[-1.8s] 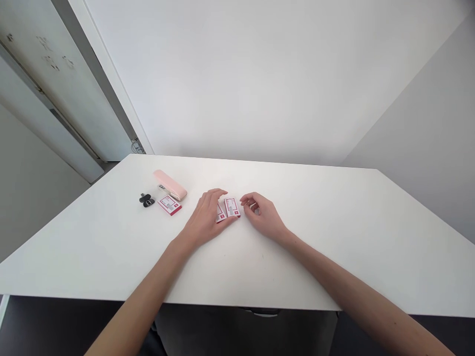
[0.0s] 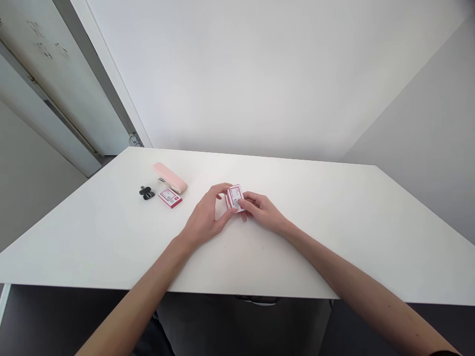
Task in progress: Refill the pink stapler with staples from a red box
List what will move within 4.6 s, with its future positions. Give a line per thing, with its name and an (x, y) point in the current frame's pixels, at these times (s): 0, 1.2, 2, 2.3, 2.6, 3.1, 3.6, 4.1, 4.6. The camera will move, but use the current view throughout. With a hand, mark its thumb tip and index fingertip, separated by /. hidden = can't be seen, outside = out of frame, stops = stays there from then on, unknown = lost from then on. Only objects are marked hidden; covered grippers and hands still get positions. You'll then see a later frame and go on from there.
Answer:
red and white staple box: (235, 197) (233, 194) (225, 188) (223, 189) (222, 189) (222, 189) (224, 191) (227, 194) (218, 191)
left hand: (236, 210)/(234, 190) (231, 197)/(222, 193) (223, 189)/(211, 185) (218, 188)/(209, 183) (219, 190)/(210, 182) (219, 190)/(209, 182) (221, 192)/(211, 184) (225, 196)/(217, 187) (213, 191)/(207, 184)
right hand: (238, 200)/(235, 207) (245, 190)/(237, 196) (243, 193)/(239, 191) (243, 194)/(240, 190) (241, 198)/(239, 191) (244, 201)/(236, 190) (243, 200)/(238, 197) (240, 201)/(239, 203) (250, 188)/(249, 192)

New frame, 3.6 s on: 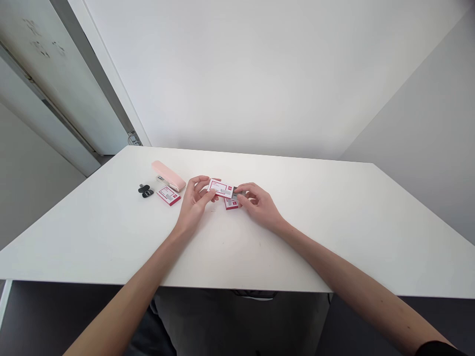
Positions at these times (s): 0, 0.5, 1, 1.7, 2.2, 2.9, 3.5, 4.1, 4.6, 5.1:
red and white staple box: (221, 189) (224, 192) (215, 188) (216, 188) (216, 188) (220, 189) (226, 194) (215, 190) (207, 199) (203, 197)
left hand: (217, 189)/(208, 182) (222, 193)/(214, 184) (210, 188)/(205, 181) (209, 187)/(208, 183) (210, 187)/(207, 183) (217, 188)/(217, 184) (224, 191)/(226, 186) (214, 187)/(211, 180) (201, 186)/(200, 179) (188, 180)/(159, 167)
right hand: (240, 197)/(235, 195) (237, 199)/(236, 201) (247, 186)/(246, 189) (241, 193)/(239, 198) (241, 193)/(239, 198) (236, 200)/(235, 205) (235, 205)/(234, 208) (235, 207)/(234, 208) (235, 201)/(235, 203) (234, 202)/(233, 205)

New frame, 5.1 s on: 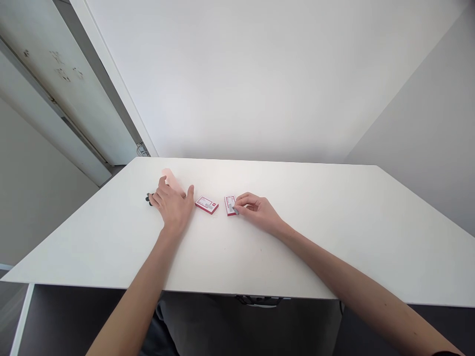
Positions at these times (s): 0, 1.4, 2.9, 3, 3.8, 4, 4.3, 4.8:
pink stapler: (172, 182) (213, 201) (215, 236) (217, 230) (212, 237) (215, 223) (217, 207) (218, 206)
left hand: (192, 188)/(166, 177) (216, 189)/(226, 202) (224, 204)/(238, 221) (222, 198)/(237, 218) (229, 195)/(235, 225) (225, 192)/(232, 221) (211, 198)/(236, 199) (230, 203)/(230, 203)
right hand: (235, 209)/(235, 212) (242, 203)/(242, 211) (253, 223)/(255, 230) (250, 223)/(253, 230) (250, 250)/(248, 255) (250, 233)/(250, 241) (249, 215)/(254, 223) (243, 209)/(247, 218)

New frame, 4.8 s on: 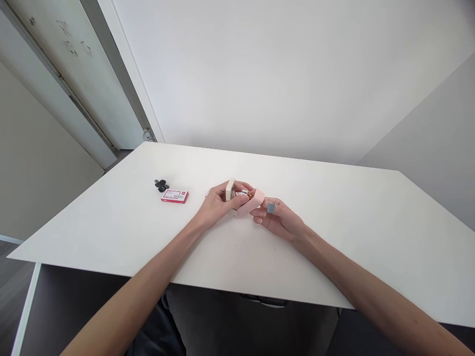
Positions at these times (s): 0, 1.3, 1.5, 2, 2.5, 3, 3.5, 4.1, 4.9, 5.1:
pink stapler: (245, 199) (243, 199) (235, 202) (234, 211) (234, 214) (234, 213) (235, 214) (234, 214) (234, 212) (233, 209)
left hand: (248, 196)/(247, 196) (230, 174)/(236, 182) (220, 168)/(224, 181) (221, 171)/(221, 183) (224, 173)/(224, 184) (224, 173)/(224, 184) (224, 173)/(224, 184) (224, 173)/(225, 184) (222, 172)/(223, 183) (218, 170)/(219, 183)
right hand: (262, 204)/(265, 214) (280, 197)/(276, 202) (275, 201)/(274, 210) (263, 198)/(264, 204) (254, 200)/(248, 204) (259, 190)/(256, 209) (259, 192)/(257, 209) (250, 206)/(248, 208) (246, 211)/(240, 206) (245, 209)/(246, 206)

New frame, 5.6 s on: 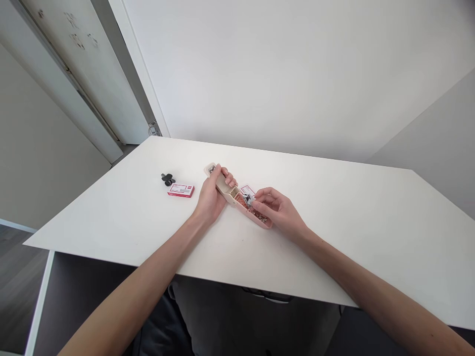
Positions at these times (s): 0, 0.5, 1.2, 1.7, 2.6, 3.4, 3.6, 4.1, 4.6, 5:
pink stapler: (237, 199) (238, 198) (238, 197) (238, 198) (238, 200) (247, 188) (252, 191) (254, 194) (252, 194) (250, 194)
left hand: (221, 161)/(225, 176) (220, 161)/(225, 175) (221, 160)/(223, 175) (223, 160)/(223, 176) (221, 163)/(221, 175) (226, 163)/(228, 176) (230, 167)/(236, 175) (240, 170)/(248, 180) (246, 177)/(255, 183) (265, 207)/(257, 184)
right hand: (252, 201)/(255, 201) (256, 199)/(258, 201) (255, 199)/(258, 201) (253, 200)/(257, 202) (258, 196)/(260, 199) (263, 193)/(266, 188) (265, 189)/(269, 190) (265, 190)/(267, 188) (258, 196)/(257, 191) (253, 202)/(257, 206)

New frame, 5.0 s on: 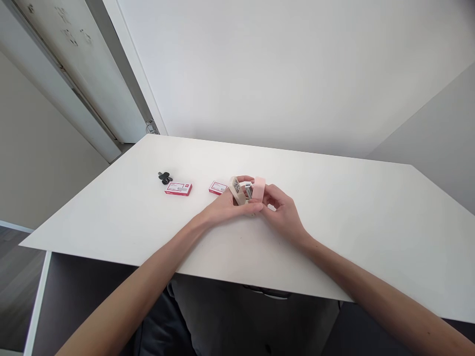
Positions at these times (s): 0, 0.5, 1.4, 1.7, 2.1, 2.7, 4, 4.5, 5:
pink stapler: (248, 192) (247, 194) (246, 192) (253, 190) (254, 189) (259, 186) (276, 180) (274, 182) (264, 188)
red and white staple box: (217, 188) (217, 188) (217, 188) (217, 188) (217, 188) (217, 188) (239, 198) (236, 200) (238, 204)
red and white staple box: (247, 189) (247, 189) (247, 189) (247, 189) (247, 189) (247, 189) (258, 197) (251, 192) (253, 196)
left hand: (263, 205)/(255, 181) (262, 208)/(256, 184) (264, 204)/(259, 186) (257, 189)/(259, 183) (256, 191)/(259, 184) (246, 185)/(248, 175) (250, 203)/(244, 181) (248, 202)/(241, 197) (254, 209)/(247, 194)
right hand: (251, 200)/(256, 204) (252, 204)/(253, 206) (251, 203)/(249, 200) (253, 195)/(252, 186) (255, 195)/(254, 185) (260, 191)/(262, 183) (272, 181)/(275, 174) (270, 186)/(271, 170) (262, 187)/(266, 169)

